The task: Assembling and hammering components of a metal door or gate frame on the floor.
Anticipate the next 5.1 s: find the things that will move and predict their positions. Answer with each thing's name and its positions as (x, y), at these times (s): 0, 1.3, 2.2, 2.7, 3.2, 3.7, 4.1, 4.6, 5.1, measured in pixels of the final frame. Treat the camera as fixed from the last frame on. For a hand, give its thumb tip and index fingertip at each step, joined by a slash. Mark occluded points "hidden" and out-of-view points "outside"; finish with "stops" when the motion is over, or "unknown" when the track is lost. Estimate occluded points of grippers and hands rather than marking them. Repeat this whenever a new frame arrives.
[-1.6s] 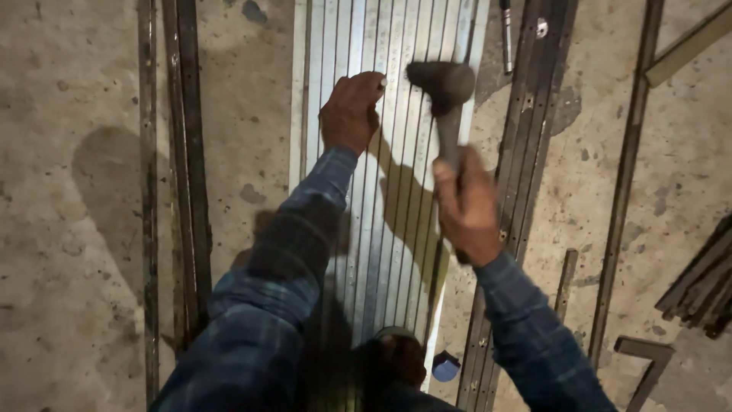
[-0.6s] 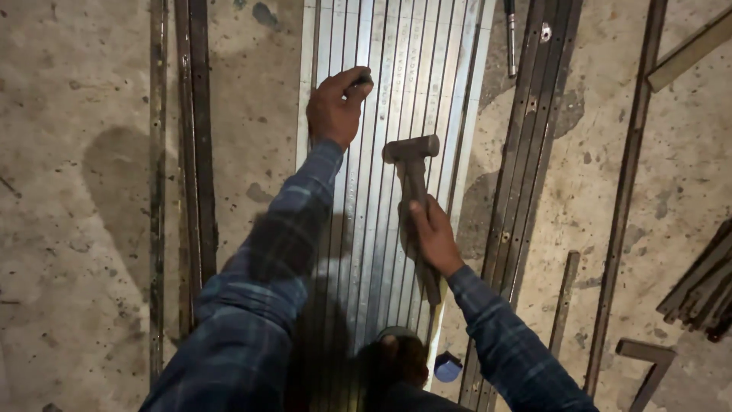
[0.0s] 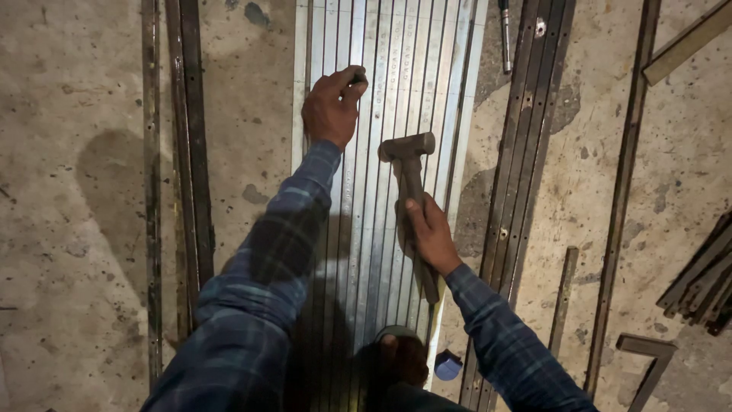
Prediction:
short-handled sledge hammer: (413, 187) (399, 194) (402, 191) (410, 134) (404, 168) (398, 187) (397, 185) (398, 186) (425, 110)
small metal punch: (355, 81) (340, 83) (343, 87) (352, 88) (326, 88) (329, 83) (329, 83) (331, 83) (340, 84)
left hand: (361, 86)/(359, 71) (347, 90)/(340, 74) (348, 91)/(347, 79) (350, 95)/(353, 85) (332, 91)/(328, 79) (335, 86)/(330, 74) (335, 86)/(332, 73) (336, 86)/(333, 74) (336, 87)/(340, 81)
right hand: (410, 202)/(410, 203) (396, 212)/(398, 212) (398, 208)/(397, 213) (407, 159)/(415, 158) (402, 188)/(411, 183) (395, 203)/(400, 205) (394, 202)/(399, 205) (395, 202)/(401, 207) (401, 134)/(417, 121)

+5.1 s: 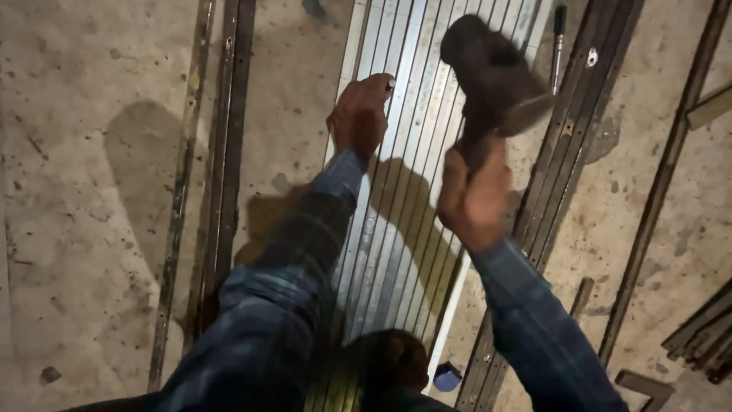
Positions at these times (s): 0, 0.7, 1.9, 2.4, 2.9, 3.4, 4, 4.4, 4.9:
short-handled sledge hammer: (482, 126) (428, 188) (437, 173) (432, 126) (423, 187) (424, 183) (425, 183) (426, 184) (436, 133)
small metal punch: (389, 86) (359, 83) (369, 82) (371, 86) (346, 86) (354, 78) (355, 77) stops
left hand: (384, 88)/(390, 82) (366, 87)/(363, 73) (368, 86)/(371, 80) (371, 88)/(374, 80) (357, 86)/(353, 74) (360, 79)/(358, 69) (360, 79)/(358, 67) (360, 78)/(359, 68) (363, 87)/(360, 70)
right hand: (455, 146)/(469, 135) (423, 206)/(428, 207) (433, 189)/(436, 197) (422, 148)/(438, 151) (417, 202)/(425, 203) (419, 199)/(427, 205) (418, 200)/(425, 208) (419, 199)/(427, 207) (430, 162)/(434, 170)

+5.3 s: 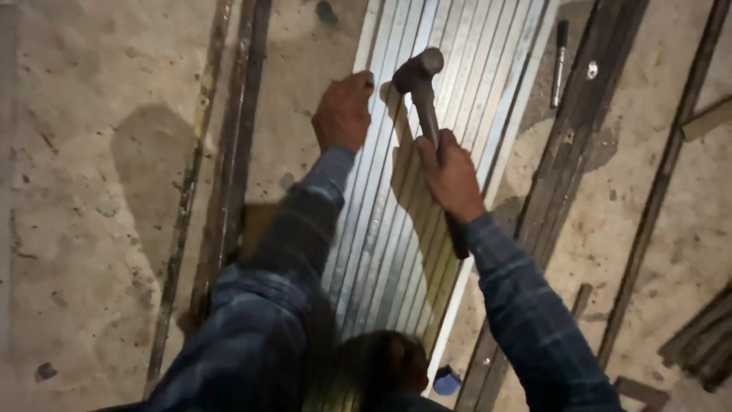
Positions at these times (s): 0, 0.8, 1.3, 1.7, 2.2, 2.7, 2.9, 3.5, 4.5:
short-handled sledge hammer: (430, 126) (424, 175) (424, 174) (424, 174) (426, 172) (401, 106) (432, 144) (458, 81) (488, 46)
small metal punch: (368, 85) (341, 80) (344, 81) (345, 80) (349, 81) (357, 77) (348, 82) (342, 81) hidden
left hand: (366, 88)/(370, 79) (349, 83)/(342, 70) (352, 83)/(344, 72) (352, 83)/(346, 73) (350, 83)/(351, 76) (352, 88)/(349, 72) (344, 87)/(345, 74) (355, 83)/(347, 77) (423, 90)/(411, 89)
right hand: (418, 143)/(432, 150) (417, 188)/(425, 197) (417, 188)/(424, 199) (417, 187)/(423, 196) (422, 185)/(426, 191) (390, 128)/(408, 120) (424, 159)/(431, 169) (430, 130)/(460, 93) (446, 140)/(456, 90)

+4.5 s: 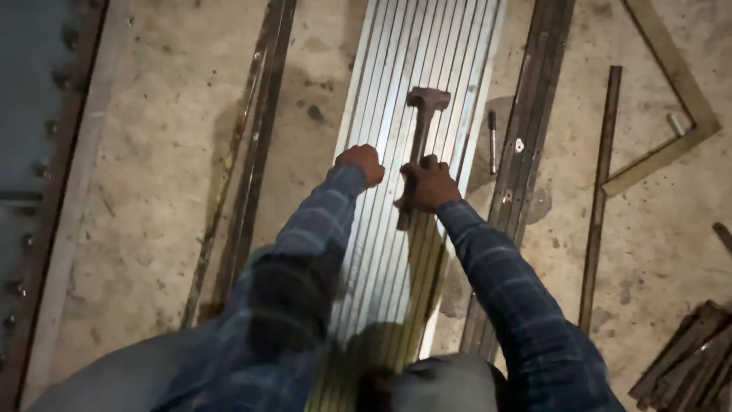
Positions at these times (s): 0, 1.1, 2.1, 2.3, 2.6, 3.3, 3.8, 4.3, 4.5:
short-handled sledge hammer: (420, 140) (414, 147) (423, 143) (422, 144) (421, 143) (418, 132) (368, 131) (385, 167) (394, 183)
small metal punch: hidden (403, 84) (340, 107) (337, 109) (340, 108) (344, 112) (343, 115) (337, 112) (343, 105)
left hand: (378, 170)/(371, 169) (405, 82)/(395, 83) (347, 114)/(351, 106) (343, 115)/(348, 108) (343, 114)/(347, 107) (344, 115)/(347, 110) (343, 119)/(347, 115) (343, 115)/(345, 109) (351, 110)/(351, 105)
right hand: (397, 207)/(403, 169) (389, 187)/(398, 171) (393, 177)/(407, 168) (397, 172)/(406, 167) (391, 179)/(404, 168) (413, 132)/(408, 143) (358, 146)/(361, 160) (374, 171)/(371, 185) (387, 190)/(380, 203)

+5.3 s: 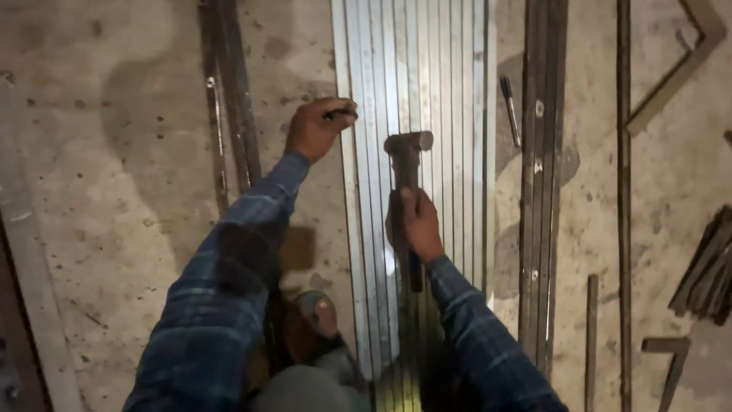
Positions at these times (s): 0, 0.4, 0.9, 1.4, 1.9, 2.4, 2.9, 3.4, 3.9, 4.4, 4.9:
short-handled sledge hammer: (408, 183) (411, 179) (414, 181) (414, 179) (413, 179) (410, 179) (404, 153) (420, 188) (421, 187) (420, 185) (408, 153)
small metal punch: (340, 113) (352, 116) (345, 115) (347, 112) (346, 112) (354, 117) (359, 121) (359, 116) (359, 115) (369, 117) (370, 122)
left hand: (352, 119)/(351, 108) (362, 120)/(362, 109) (355, 120)/(354, 111) (354, 117)/(354, 109) (355, 117)/(354, 111) (356, 122)/(355, 115) (356, 123)/(357, 117) (368, 120)/(367, 111) (367, 120)/(365, 113) (368, 121)/(368, 115) (363, 122)/(367, 119)
right hand: (407, 191)/(407, 200) (409, 187)/(402, 201) (410, 187)/(402, 199) (409, 184)/(402, 202) (408, 185)/(399, 200) (407, 185)/(411, 199) (396, 167)/(408, 169) (416, 195)/(417, 210) (416, 196)/(414, 206) (414, 194)/(414, 203) (399, 168)/(411, 173)

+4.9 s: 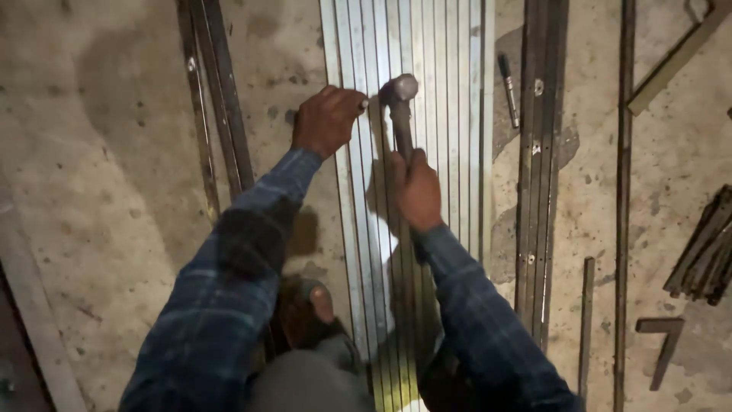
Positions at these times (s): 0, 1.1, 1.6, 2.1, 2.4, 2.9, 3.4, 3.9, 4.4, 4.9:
short-handled sledge hammer: (403, 137) (423, 175) (422, 175) (436, 146) (425, 173) (430, 181) (428, 178) (428, 179) (436, 165) (433, 167)
small metal punch: (363, 105) (364, 94) (368, 94) (379, 102) (354, 85) (375, 102) (378, 97) (376, 98) (390, 107) (376, 90)
left hand: (356, 105)/(360, 102) (372, 99)/(371, 89) (372, 100)/(372, 90) (371, 104)/(377, 98) (361, 92)/(362, 81) (383, 106)/(383, 97) (385, 103)/(383, 92) (385, 104)/(383, 95) (386, 109)/(392, 100) (383, 94)/(381, 82)
right hand: (394, 153)/(407, 158) (417, 185)/(413, 191) (417, 185)/(414, 193) (424, 165)/(425, 166) (417, 180)/(419, 190) (424, 189)/(415, 196) (424, 189)/(415, 196) (423, 189)/(414, 198) (430, 182)/(428, 195) (423, 180)/(422, 195)

